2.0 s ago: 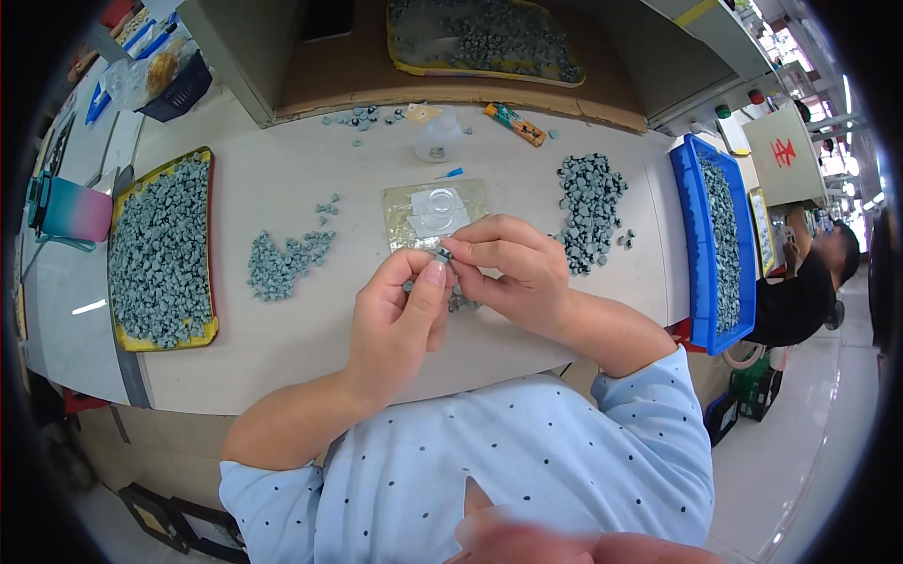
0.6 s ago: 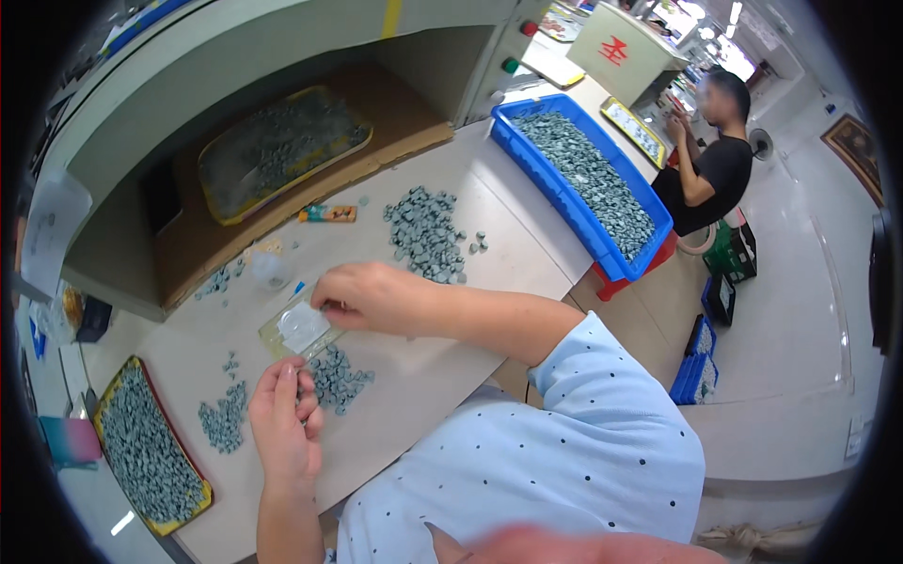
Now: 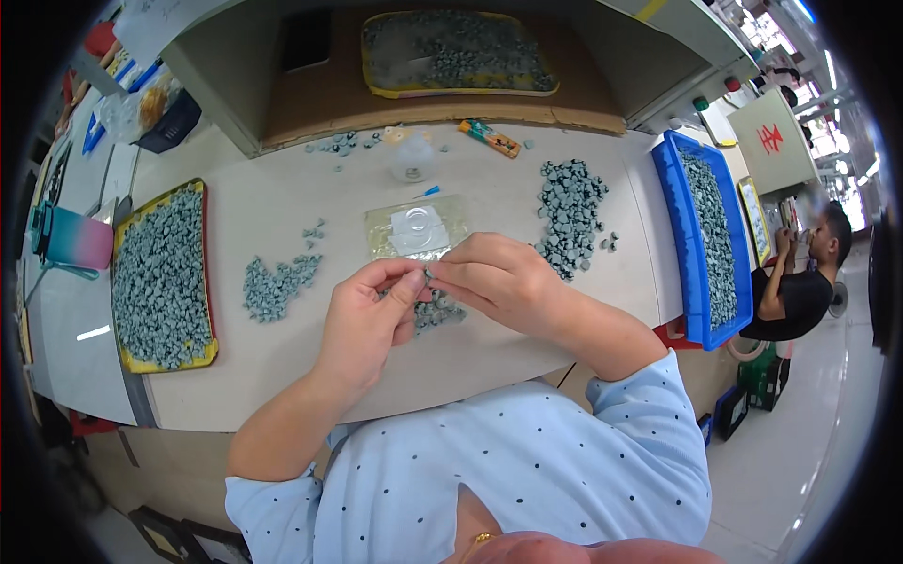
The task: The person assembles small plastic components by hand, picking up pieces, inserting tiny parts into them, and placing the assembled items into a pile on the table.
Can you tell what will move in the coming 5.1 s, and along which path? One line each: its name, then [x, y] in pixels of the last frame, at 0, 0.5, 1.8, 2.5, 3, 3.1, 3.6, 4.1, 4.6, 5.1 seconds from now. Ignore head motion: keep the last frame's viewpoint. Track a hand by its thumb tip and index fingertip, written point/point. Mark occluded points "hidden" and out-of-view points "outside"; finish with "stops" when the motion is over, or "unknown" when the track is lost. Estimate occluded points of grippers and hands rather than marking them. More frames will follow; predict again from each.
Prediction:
small grey-green plastic component: [427, 272] [407, 225] [396, 244] [372, 273] [360, 280] [355, 281] [346, 279] hidden hidden hidden
handful of tiny grey plastic inserts: hidden hidden hidden hidden [326, 292] [322, 294] [310, 302] [311, 295] [351, 286] [359, 282]
left hand: [414, 274]/[421, 269] [367, 259]/[373, 258] [360, 258]/[366, 263] [355, 255]/[364, 280] [342, 268]/[348, 295] [339, 271]/[338, 297] [329, 279]/[336, 299] [330, 271]/[335, 297] [382, 266]/[373, 286] [347, 248]/[367, 254]
right hand: [445, 286]/[440, 269] [434, 251]/[414, 226] [404, 253]/[402, 243] [392, 282]/[386, 271] [376, 289]/[372, 282] [371, 292]/[367, 285] [362, 287]/[353, 280] [373, 281]/[362, 266] [509, 242]/[506, 234] [481, 248]/[472, 238]

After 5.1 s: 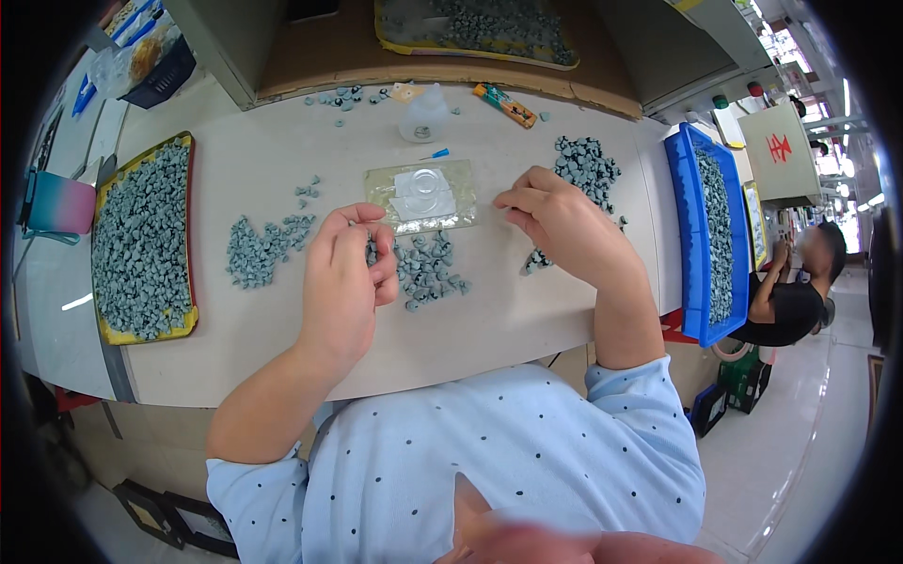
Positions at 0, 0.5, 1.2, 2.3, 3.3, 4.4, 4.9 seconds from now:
small grey-green plastic component: hidden [430, 235] [421, 187] [390, 233] hidden hidden hidden
left hand: [360, 205]/[383, 215] [420, 231]/[435, 240] [368, 222]/[392, 216] [371, 220]/[386, 252] [380, 232]/[387, 258] [386, 250]/[401, 246] [401, 254]/[424, 270]
right hand: [517, 219]/[507, 207] [451, 242]/[444, 229] [447, 209]/[430, 190] [410, 247]/[402, 232] [539, 190]/[533, 177] [518, 204]/[512, 195] [428, 259]/[424, 241]

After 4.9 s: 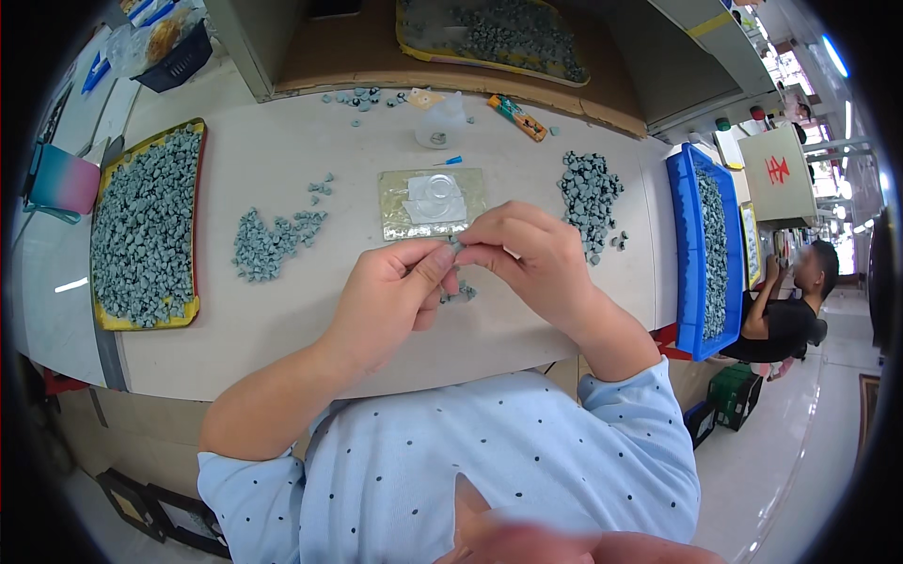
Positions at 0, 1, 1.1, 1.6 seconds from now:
small grey-green plastic component: [456, 243] [444, 242] [455, 204] [439, 191]
handful of tiny grey plastic inserts: hidden [397, 262] [393, 258] [376, 251]
left hand: [445, 251]/[463, 267] [431, 243]/[445, 249] [426, 239]/[441, 237] [411, 230]/[418, 241]
right hand: [468, 257]/[467, 239] [467, 247]/[457, 232] [473, 226]/[464, 207] [467, 219]/[448, 195]

